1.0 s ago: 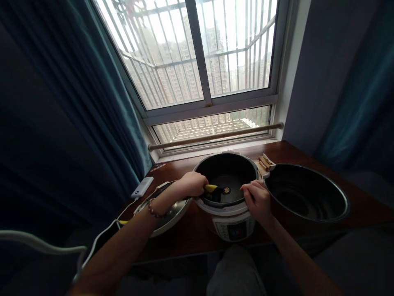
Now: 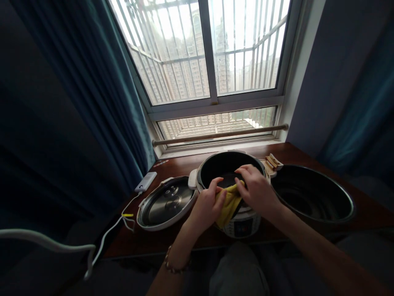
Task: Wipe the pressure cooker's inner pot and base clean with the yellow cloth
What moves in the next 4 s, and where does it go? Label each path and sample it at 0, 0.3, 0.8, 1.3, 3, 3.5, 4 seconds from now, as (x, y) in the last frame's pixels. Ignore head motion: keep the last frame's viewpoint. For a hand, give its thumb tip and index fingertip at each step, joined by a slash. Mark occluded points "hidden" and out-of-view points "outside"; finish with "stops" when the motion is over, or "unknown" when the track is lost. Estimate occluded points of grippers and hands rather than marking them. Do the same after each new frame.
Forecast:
yellow cloth with black trim: (229, 205) (220, 199) (250, 183) (214, 168) (247, 193) hidden hidden
left hand: (225, 191)/(225, 179) (208, 188)/(210, 177) (220, 194)/(224, 202) stops
right hand: (238, 181)/(236, 179) (218, 193)/(226, 198) (243, 168)/(247, 171) (224, 155)/(225, 157) (246, 207)/(246, 208) unknown

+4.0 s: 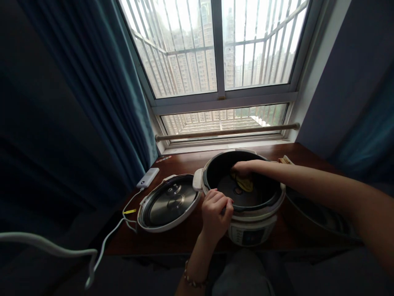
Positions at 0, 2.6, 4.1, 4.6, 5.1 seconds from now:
yellow cloth with black trim: hidden (232, 167) (224, 199) (225, 157) hidden
left hand: (229, 200)/(234, 208) (232, 173)/(237, 174) (219, 191)/(223, 197) (223, 170)/(225, 171) unknown

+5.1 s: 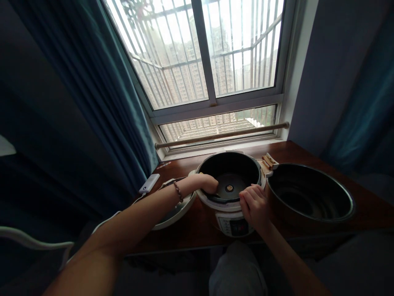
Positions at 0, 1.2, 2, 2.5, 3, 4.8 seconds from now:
yellow cloth with black trim: hidden (203, 192) (244, 172) (218, 159) (228, 171) (240, 193)
right hand: (242, 197)/(241, 203) (206, 200)/(215, 201) (251, 176)/(249, 177) (223, 168)/(222, 172) (229, 182)/(229, 180) (240, 197)/(244, 195)

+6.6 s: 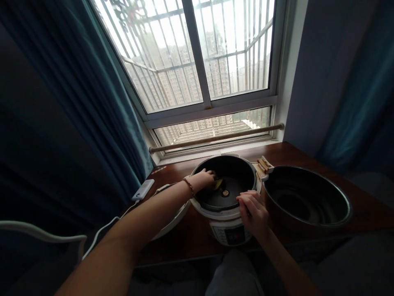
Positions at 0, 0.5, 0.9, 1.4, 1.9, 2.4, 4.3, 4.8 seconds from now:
yellow cloth with black trim: (216, 181) (218, 188) (220, 194) (223, 203) (225, 202) (226, 201) (243, 196) (229, 196)
right hand: (242, 204)/(237, 202) (242, 204)/(237, 202) (242, 205)/(237, 203) (242, 205)/(237, 204) (241, 205)/(237, 204) (213, 191)/(217, 193) (221, 183)/(223, 181) unknown

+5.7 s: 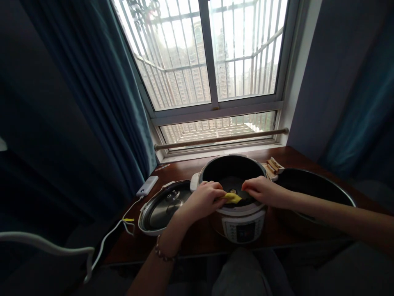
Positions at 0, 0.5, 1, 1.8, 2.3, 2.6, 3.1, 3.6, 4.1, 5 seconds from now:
yellow cloth with black trim: (232, 197) (216, 173) (213, 175) (250, 217) (255, 199) (256, 176) (235, 157) (243, 158) (244, 198) (205, 189)
left hand: (225, 199)/(225, 201) (215, 167)/(212, 168) (208, 167)/(210, 168) (248, 198)/(249, 196) (235, 205)/(242, 204) (235, 208)/(240, 203) (234, 208)/(239, 204) (232, 204)/(239, 203) (229, 203)/(236, 198) (206, 202)/(206, 197)
right hand: (248, 190)/(243, 194) (259, 195)/(257, 200) (259, 195)/(259, 201) (237, 183)/(234, 184) (260, 200)/(253, 197) (271, 181)/(262, 178) (244, 157)/(240, 155) (248, 160)/(247, 158) (249, 196)/(250, 196) (253, 186)/(249, 184)

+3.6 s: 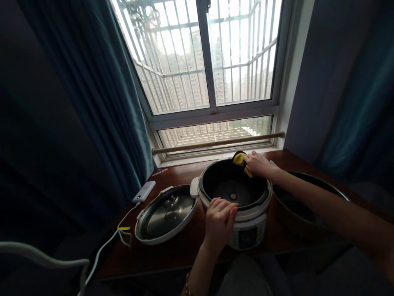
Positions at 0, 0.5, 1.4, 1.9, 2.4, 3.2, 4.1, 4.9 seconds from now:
yellow cloth with black trim: (243, 162) (246, 202) (206, 193) (204, 176) (208, 166) (199, 190) (205, 193) (202, 230)
left hand: (234, 209)/(242, 207) (232, 208)/(238, 202) (207, 207)/(207, 202) (197, 174)/(201, 168) (206, 164)/(204, 163) (194, 195)/(193, 188) (202, 203)/(201, 195) (195, 235)/(195, 226)
right hand: (248, 164)/(247, 162) (251, 199)/(252, 200) (254, 189)/(251, 187) (252, 197)/(250, 196) (254, 198)/(251, 198) (254, 198)/(251, 201) (254, 184)/(252, 188) (254, 185)/(252, 189)

